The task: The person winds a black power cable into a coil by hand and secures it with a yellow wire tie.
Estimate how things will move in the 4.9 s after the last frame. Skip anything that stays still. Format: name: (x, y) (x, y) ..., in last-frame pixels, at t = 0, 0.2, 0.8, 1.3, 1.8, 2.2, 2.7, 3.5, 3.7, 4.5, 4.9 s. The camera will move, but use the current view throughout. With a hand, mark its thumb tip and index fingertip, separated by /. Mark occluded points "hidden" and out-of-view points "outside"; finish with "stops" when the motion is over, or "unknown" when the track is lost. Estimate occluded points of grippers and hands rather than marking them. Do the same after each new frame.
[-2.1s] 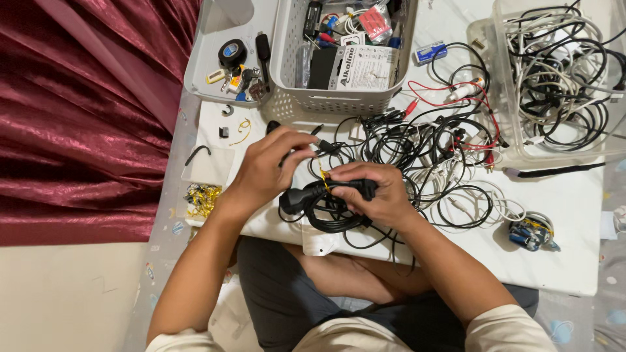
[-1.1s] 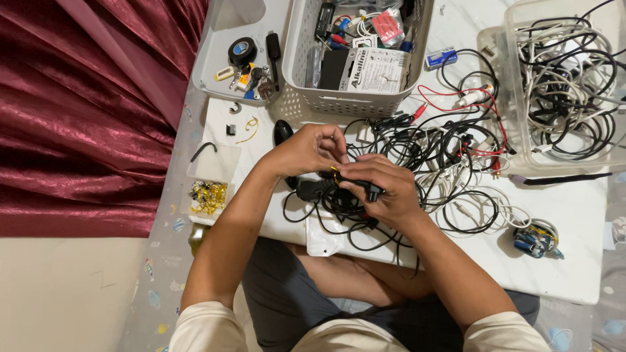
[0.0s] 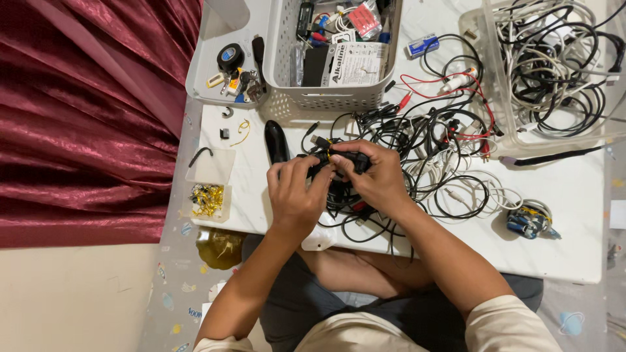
black power cable coil: (340, 183) (338, 184) (331, 190) (330, 191) (332, 189) (332, 190) (330, 191) (333, 206) (336, 211) (335, 201) (333, 199)
yellow wire tie: (330, 153) (326, 154) (320, 166) hidden hidden hidden (320, 169) (322, 187) (323, 192) (323, 177) (323, 169)
left hand: (326, 175)/(328, 164) (323, 174)/(328, 166) (317, 167)/(315, 157) (316, 166)/(313, 161) (310, 164)/(311, 162) (311, 167)/(311, 162) (316, 174)/(315, 164) (314, 186)/(320, 172) (309, 190)/(316, 183) (321, 180)/(321, 170) (317, 172)/(318, 166)
right hand: (334, 159)/(332, 149) (332, 161)/(331, 150) (327, 174)/(327, 163) (326, 175)/(326, 164) (322, 183)/(327, 165) (321, 181)/(327, 167) (326, 178)/(332, 168) (326, 193)/(331, 184) (332, 198)/(336, 188) (326, 183)/(335, 176) (325, 179)/(332, 173)

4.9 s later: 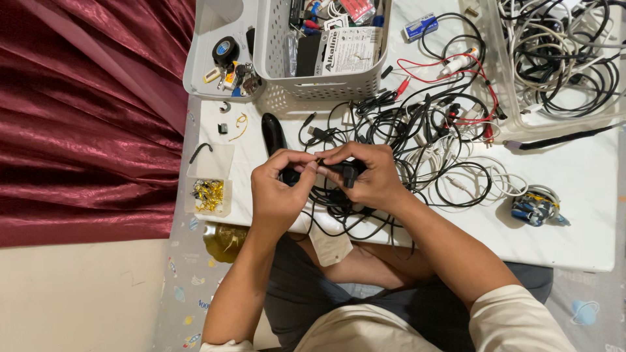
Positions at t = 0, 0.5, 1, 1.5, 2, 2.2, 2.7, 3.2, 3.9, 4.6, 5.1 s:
black power cable coil: (331, 191) (331, 191) (333, 193) (332, 191) (329, 192) (328, 192) (329, 195) (334, 189) (320, 167) (317, 214) (328, 200)
yellow wire tie: (319, 161) (319, 165) (319, 168) (317, 162) (316, 166) (314, 170) (317, 168) (320, 166) (290, 170) (306, 199) (317, 218)
left hand: (313, 164)/(314, 159) (310, 167)/(317, 154) (311, 175)/(311, 172) (314, 169)/(309, 164) (308, 172)/(311, 162) (304, 176)/(307, 163) (312, 180)/(314, 168) (317, 176)/(316, 161) (306, 175)/(305, 161) (313, 205)/(304, 199) (286, 193)/(280, 175)
right hand: (322, 171)/(329, 164) (322, 171)/(331, 161) (325, 174)/(332, 166) (320, 173)/(327, 164) (323, 176)/(326, 165) (321, 178)/(327, 167) (326, 180)/(327, 170) (332, 171)/(338, 145) (346, 151)/(332, 155) (329, 171)/(329, 203) (349, 149)/(351, 181)

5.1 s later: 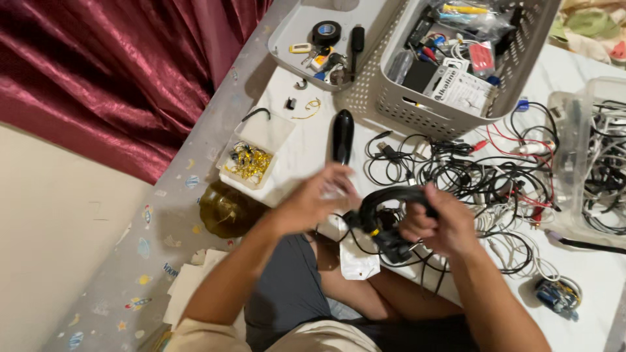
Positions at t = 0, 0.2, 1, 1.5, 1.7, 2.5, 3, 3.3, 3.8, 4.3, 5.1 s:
black power cable coil: (393, 220) (428, 199) (427, 194) (423, 189) (427, 188) (427, 188) (425, 192) (432, 201) (433, 210) (425, 212) (419, 213)
yellow wire tie: (375, 233) (400, 209) (405, 202) (405, 190) (411, 188) hidden hidden (422, 203) (423, 210) (417, 212) (406, 218)
thin yellow wire tie: (306, 115) (306, 115) (317, 105) (358, 136) (382, 174) hidden hidden hidden hidden hidden (410, 190)
left hand: (354, 197)/(349, 176) (312, 125)/(312, 123) (317, 110)/(312, 112) (351, 150)/(353, 140) (377, 176)/(370, 164) (422, 179)/(403, 179) (426, 192)/(409, 193) (430, 185)/(422, 180) (433, 197)/(432, 185) (432, 199)/(429, 191) (416, 177)/(414, 171)
right hand: (436, 183)/(425, 212) (477, 165)/(460, 192) (472, 161)/(458, 189) (469, 163)/(444, 184) (470, 163)/(442, 179) (449, 172)/(436, 164) (442, 170)/(435, 172) (439, 178)/(430, 176) (429, 184)/(428, 184) (433, 180)/(431, 180) (429, 183)/(425, 183)

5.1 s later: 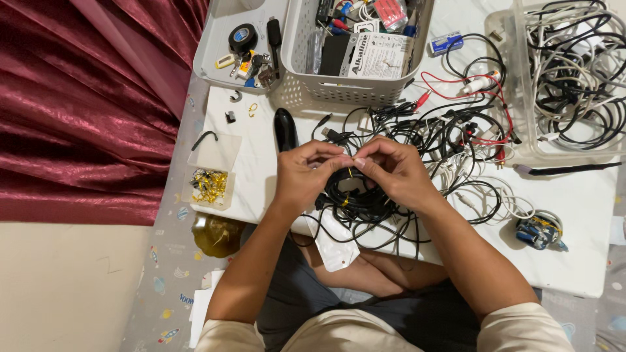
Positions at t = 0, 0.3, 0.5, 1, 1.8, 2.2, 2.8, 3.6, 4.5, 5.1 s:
black power cable coil: (357, 194) (358, 196) (365, 189) (370, 181) (368, 183) (362, 184) (360, 182) stops
yellow wire tie: (345, 201) (342, 200) (338, 200) (331, 200) (323, 201) (323, 202) (325, 200) stops
thin yellow wire tie: (350, 170) (324, 162) (307, 157) (265, 144) (255, 150) stops
left hand: (344, 158)/(342, 152) (340, 164)/(337, 158) (334, 193)/(337, 190) (259, 172)/(256, 165) (203, 188)/(198, 187) (196, 191)/(190, 181) (183, 189)/(170, 180) (188, 181)/(191, 170) (208, 166)/(207, 161) (201, 186)/(194, 181)
right hand: (357, 161)/(355, 162) (358, 171)/(357, 163) (360, 160)/(361, 154) (368, 153)/(365, 142) (366, 146)/(360, 144) (358, 151)/(355, 144) stops

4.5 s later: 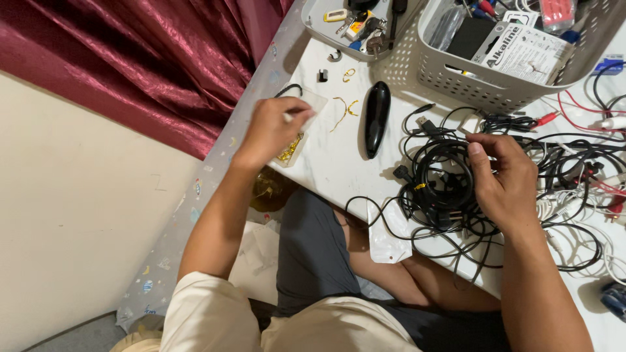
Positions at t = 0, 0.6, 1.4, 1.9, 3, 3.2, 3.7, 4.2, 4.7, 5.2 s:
black power cable coil: (444, 179) (444, 177) (443, 185) (443, 185) (431, 169) (430, 158) (427, 242) (426, 315) (428, 315) (445, 311)
yellow wire tie: (420, 186) (421, 184) (426, 184) hidden (417, 183) (417, 177) (418, 277) hidden hidden hidden
long yellow wire tie: hidden hidden (294, 112) (461, 158) (515, 139) (514, 139) outside outside outside hidden
left hand: (304, 113)/(303, 107) (280, 132)/(275, 125) (288, 122)/(282, 106) (442, 181)/(435, 156) (435, 162)/(441, 149) (442, 174)/(434, 166) (438, 246)/(442, 236) outside/(439, 331) outside/(410, 338) outside
right hand: (475, 145)/(472, 138) (472, 143)/(473, 137) (486, 142)/(491, 136) (478, 171)/(483, 154) (549, 133)/(538, 126) (548, 137)/(538, 133) (465, 322)/(465, 314) outside outside (448, 351)/(449, 350)

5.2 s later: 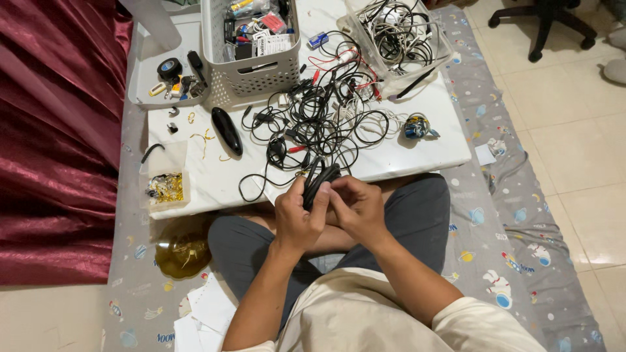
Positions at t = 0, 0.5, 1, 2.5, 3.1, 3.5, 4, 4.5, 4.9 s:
black power cable coil: (319, 186) (323, 181) (348, 177) (333, 209) (324, 199) stops
yellow wire tie: hidden (306, 163) (340, 173) hidden (321, 217) (324, 217) (327, 217) stops
long yellow wire tie: hidden hidden hidden (365, 219) (338, 197) (336, 187) (332, 175) (336, 179) (336, 180)
left hand: (326, 185)/(315, 197) (325, 179)/(311, 156) (355, 179)/(339, 169) (329, 197)/(327, 182) (309, 181)/(309, 184) (319, 175)/(317, 180) (320, 179)/(320, 177) (331, 192)/(326, 175) (335, 201)/(331, 176)
right hand: (328, 191)/(329, 192) (337, 195)/(341, 196) (362, 199)/(367, 202) (367, 214)/(373, 211) (352, 176)/(357, 175) (336, 173)/(343, 175) (340, 166)/(346, 170) (342, 159)/(346, 167) (344, 161)/(347, 165)

